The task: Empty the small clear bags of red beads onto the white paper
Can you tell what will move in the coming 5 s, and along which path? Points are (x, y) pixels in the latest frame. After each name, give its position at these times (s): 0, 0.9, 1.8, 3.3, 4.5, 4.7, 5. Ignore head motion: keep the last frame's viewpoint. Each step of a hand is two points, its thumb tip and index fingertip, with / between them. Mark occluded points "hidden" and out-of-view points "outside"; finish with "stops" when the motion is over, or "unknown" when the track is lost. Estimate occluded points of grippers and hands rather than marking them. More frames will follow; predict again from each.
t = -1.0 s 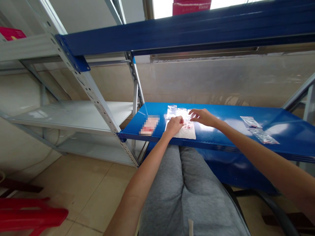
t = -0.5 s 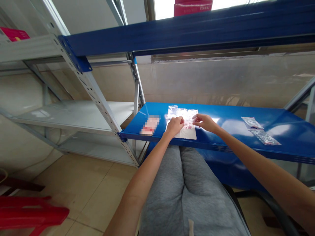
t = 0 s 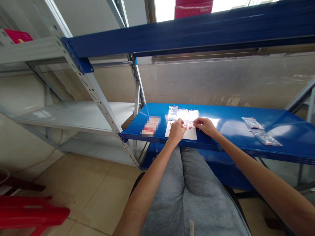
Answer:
small clear zip bag: (190, 123) (198, 120) (203, 116) (184, 111) stops
small clear zip bag: (267, 139) (267, 139) (267, 139) (267, 139) (262, 134) (259, 133) (243, 131)
left hand: (186, 128)/(185, 125) (193, 131)/(194, 131) (175, 120)/(178, 120) (179, 112)/(181, 110) (234, 135)/(238, 132) (236, 135)/(239, 132) (234, 128)/(231, 127)
right hand: (193, 125)/(194, 125) (196, 124)/(197, 124) (197, 124)/(199, 123) (187, 112)/(187, 111) (261, 132)/(267, 132) (256, 135)/(260, 135) (241, 134)/(240, 134)

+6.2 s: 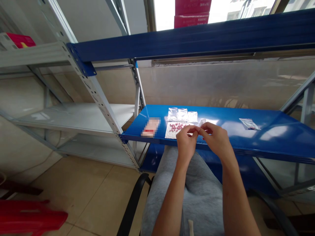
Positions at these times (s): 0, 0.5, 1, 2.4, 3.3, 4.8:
small clear zip bag: (200, 128) (203, 134) (202, 136) (195, 136) (192, 135) (180, 128)
left hand: (197, 130)/(200, 129) (203, 133)/(202, 137) (197, 132)/(198, 134) (192, 136)/(191, 132) (187, 136)/(187, 129) (177, 132)/(177, 132)
right hand: (198, 127)/(199, 132) (202, 131)/(201, 136) (201, 131)/(201, 136) (200, 132)/(201, 134) (197, 133)/(196, 133) (184, 122)/(184, 126)

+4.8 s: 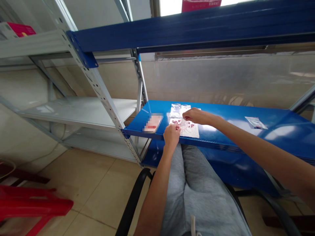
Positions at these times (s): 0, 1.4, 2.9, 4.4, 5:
small clear zip bag: (183, 124) (185, 122) (199, 110) stops
small clear zip bag: (256, 123) (256, 123) (256, 123) (247, 124) (205, 122)
left hand: (179, 128)/(180, 129) (180, 129)/(179, 128) (195, 107)/(195, 104) unknown
right hand: (187, 118)/(187, 122) (191, 117)/(188, 118) (199, 115)/(202, 113) (241, 127)/(238, 127) (207, 116)/(207, 115)

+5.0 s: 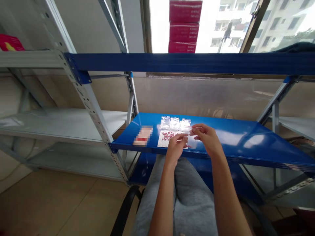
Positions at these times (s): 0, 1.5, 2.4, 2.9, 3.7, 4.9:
small clear zip bag: (190, 135) (182, 147) (189, 142) (185, 142) (183, 144) (186, 139)
left hand: (188, 136)/(189, 135) (174, 139)/(173, 136) (189, 143)/(189, 140) (183, 139)/(185, 138) (180, 142)/(184, 139) (173, 139)/(174, 136)
right hand: (192, 129)/(192, 128) (189, 148)/(190, 151) (186, 139)/(187, 145) (184, 140)/(185, 144) (187, 142)/(191, 148) (194, 141)/(194, 141)

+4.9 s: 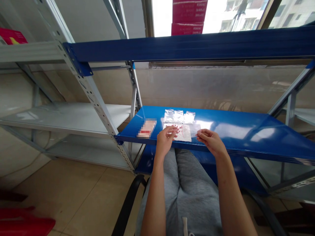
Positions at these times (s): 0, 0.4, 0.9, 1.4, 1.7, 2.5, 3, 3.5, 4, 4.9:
small clear zip bag: (190, 132) (184, 127) (181, 128) (182, 127) (182, 127) (184, 127) (193, 117) (189, 133) (193, 138) (191, 116)
left hand: (177, 131)/(177, 129) (177, 132)/(177, 128) (179, 134)/(178, 133) (177, 133)/(178, 134) (177, 133)/(178, 133) (179, 135)/(179, 133) (181, 132)/(180, 130) (184, 131)/(184, 131) (186, 134)/(186, 131) (187, 116)/(187, 114)
right hand: (198, 133)/(198, 133) (191, 122)/(191, 124) (187, 123)/(186, 126) (188, 123)/(183, 124) (189, 122)/(185, 123) (195, 122)/(187, 122) (198, 118)/(199, 117) (192, 137)/(195, 135) (197, 137)/(199, 135) (193, 117)/(194, 119)

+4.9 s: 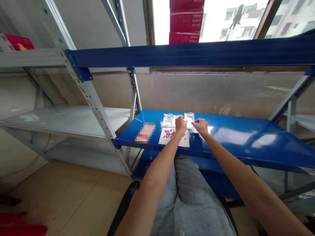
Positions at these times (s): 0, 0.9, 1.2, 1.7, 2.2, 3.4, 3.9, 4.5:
small clear zip bag: (190, 121) (188, 121) (188, 121) (188, 121) (188, 121) (188, 121) (191, 118) (178, 140)
left hand: (185, 121)/(186, 118) (158, 136)/(159, 134) (155, 138)/(156, 136) (154, 138)/(156, 136) (154, 138)/(156, 136) (176, 125)/(178, 121) (184, 119)/(184, 117) (175, 139)/(178, 135)
right hand: (192, 122)/(193, 124) (201, 136)/(201, 134) (204, 137)/(203, 135) (208, 137)/(208, 135) (208, 137)/(208, 135) (194, 124)/(197, 124) (195, 121)/(196, 119) (183, 137)/(184, 130)

